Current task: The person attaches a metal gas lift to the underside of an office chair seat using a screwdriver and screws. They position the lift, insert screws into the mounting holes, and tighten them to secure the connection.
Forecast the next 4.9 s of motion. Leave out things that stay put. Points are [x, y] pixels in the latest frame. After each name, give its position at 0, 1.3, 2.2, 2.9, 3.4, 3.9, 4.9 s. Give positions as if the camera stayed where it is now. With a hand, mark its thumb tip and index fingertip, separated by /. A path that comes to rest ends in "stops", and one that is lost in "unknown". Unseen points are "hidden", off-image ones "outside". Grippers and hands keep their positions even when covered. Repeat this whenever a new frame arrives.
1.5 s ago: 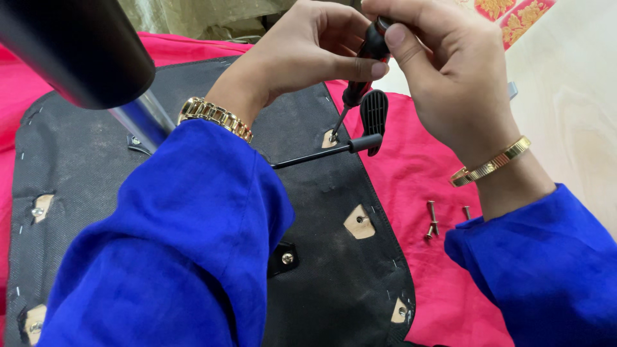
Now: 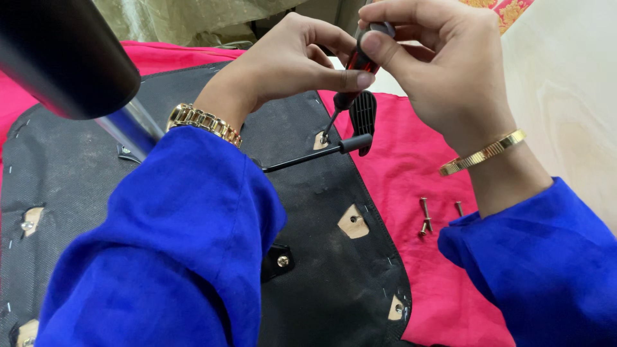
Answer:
red and black screwdriver: [351, 85] [343, 78] [341, 77] [341, 79] [340, 78] [344, 83] [342, 84]
left hand: [367, 83]/[365, 68] [363, 68]/[363, 58] [352, 73]/[356, 59] [351, 68]/[353, 51] [360, 68]/[354, 45] [367, 72]/[362, 65] [368, 65]/[365, 53]
right hand: [367, 38]/[366, 15] [353, 40]/[362, 2] [342, 34]/[352, 8] [360, 30]/[355, 13] [365, 44]/[351, 15] [372, 43]/[361, 13] [365, 36]/[354, 11]

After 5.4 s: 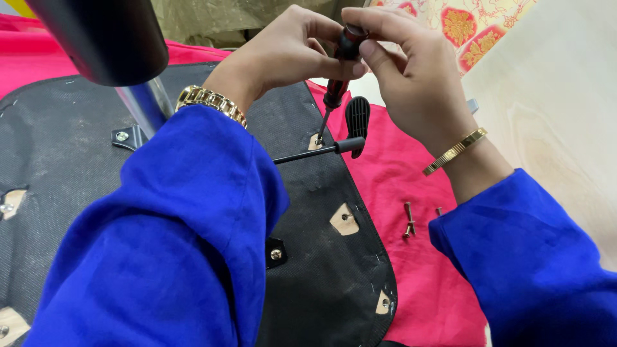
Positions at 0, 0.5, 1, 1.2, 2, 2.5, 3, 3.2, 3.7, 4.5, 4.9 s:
left hand: [362, 74]/[357, 63] [356, 73]/[355, 61] [352, 74]/[354, 63] [354, 76]/[352, 66] [351, 78]/[350, 71] [353, 76]/[350, 73] [352, 72]/[352, 49] [354, 77]/[353, 69] [357, 76]/[357, 71] [348, 79]/[344, 73] [355, 65]/[349, 72]
right hand: [364, 45]/[353, 17] [357, 42]/[350, 17] [357, 43]/[349, 12] [354, 41]/[346, 15] [349, 44]/[349, 13] [351, 46]/[358, 22] [363, 42]/[366, 27] [344, 37]/[368, 18] [345, 34]/[358, 18] [348, 38]/[346, 19] [353, 30]/[350, 13]

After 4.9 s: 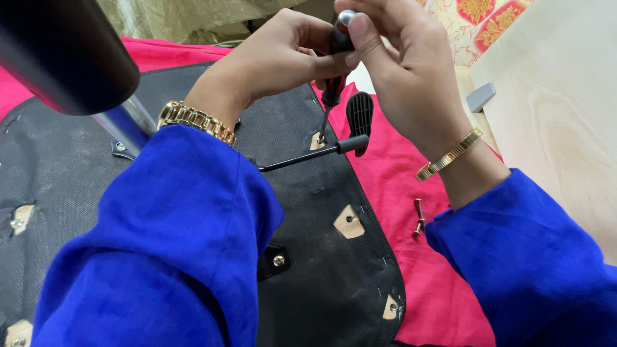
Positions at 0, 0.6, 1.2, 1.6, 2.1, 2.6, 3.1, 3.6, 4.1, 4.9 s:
left hand: [355, 62]/[351, 68] [356, 72]/[357, 64] [348, 74]/[355, 59] [352, 76]/[353, 62] [348, 74]/[356, 60] [349, 71]/[354, 61] [348, 72]/[350, 53] [355, 74]/[352, 62] [353, 69]/[355, 61] [355, 76]/[361, 64]
right hand: [350, 24]/[347, 4] [352, 41]/[356, 11] [335, 40]/[347, 13] [340, 33]/[347, 9] [332, 36]/[344, 8] [332, 37]/[340, 4] [338, 35]/[345, 8] [343, 40]/[341, 12] [345, 44]/[340, 13] [341, 32]/[341, 11]

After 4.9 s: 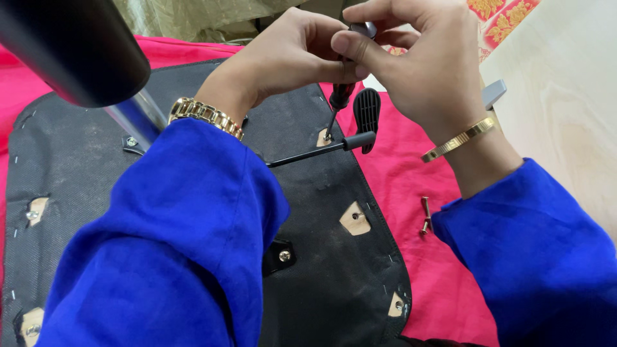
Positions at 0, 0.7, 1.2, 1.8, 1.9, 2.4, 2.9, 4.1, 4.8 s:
left hand: [362, 72]/[368, 60] [360, 74]/[358, 67] [361, 79]/[362, 69] [363, 76]/[373, 55] [362, 74]/[371, 48] [366, 75]/[372, 57] [363, 76]/[366, 65] [358, 81]/[366, 66] [361, 80]/[369, 69]
right hand: [349, 28]/[349, 7] [356, 37]/[352, 11] [358, 43]/[360, 17] [348, 43]/[361, 22] [351, 40]/[354, 17] [354, 41]/[358, 16] [353, 47]/[352, 20] [353, 45]/[351, 27] [351, 46]/[354, 15]

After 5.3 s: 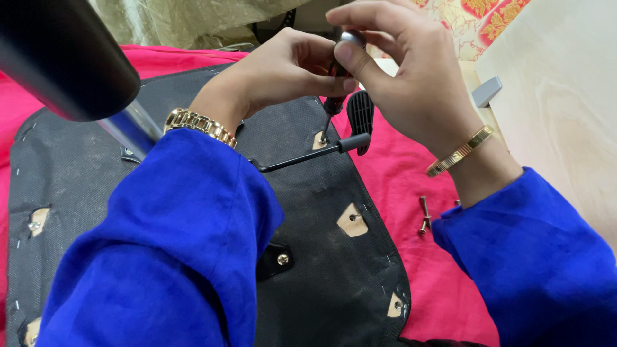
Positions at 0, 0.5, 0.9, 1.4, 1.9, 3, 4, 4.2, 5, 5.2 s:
red and black screwdriver: [336, 91] [344, 91] [352, 85] [368, 97] [367, 107] [362, 90] [361, 91] [360, 89] [356, 86] [355, 88]
left hand: [351, 87]/[359, 77] [347, 94]/[351, 83] [360, 95]/[348, 77] [369, 99]/[355, 73] [373, 108]/[367, 91] [377, 108]/[376, 78] [380, 102]/[376, 85] [381, 97]/[383, 80] [376, 97]/[374, 86] [376, 94]/[375, 84]
right hand: [341, 51]/[335, 24] [337, 54]/[340, 27] [364, 55]/[370, 23] [383, 68]/[385, 44] [371, 74]/[372, 52] [371, 68]/[370, 43] [366, 64]/[381, 40] [361, 78]/[368, 40] [363, 72]/[369, 47] [355, 69]/[370, 39]

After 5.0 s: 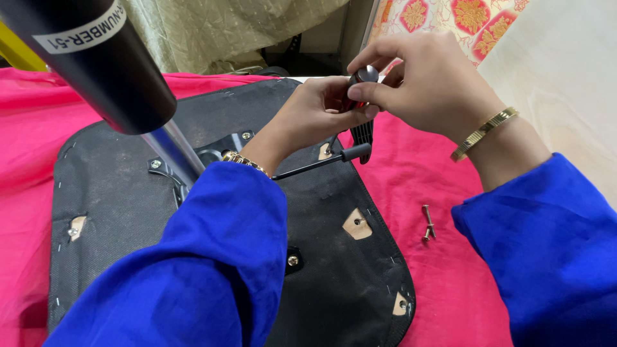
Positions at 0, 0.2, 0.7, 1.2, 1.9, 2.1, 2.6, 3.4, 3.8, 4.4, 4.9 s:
left hand: [369, 113]/[368, 104] [369, 110]/[369, 102] [368, 112]/[369, 96] [370, 118]/[369, 104] [367, 115]/[365, 101] [366, 114]/[363, 101] [365, 117]/[366, 106] [362, 125]/[362, 102] [358, 125]/[361, 105] [356, 129]/[354, 112] [359, 126]/[356, 108]
right hand: [355, 94]/[360, 73] [349, 91]/[360, 67] [355, 78]/[371, 63] [351, 79]/[372, 67] [351, 90]/[358, 62] [363, 84]/[358, 63] [359, 94]/[348, 73] [360, 80]/[370, 61] [367, 82]/[352, 62] [374, 75]/[371, 60] [378, 70]/[384, 64]

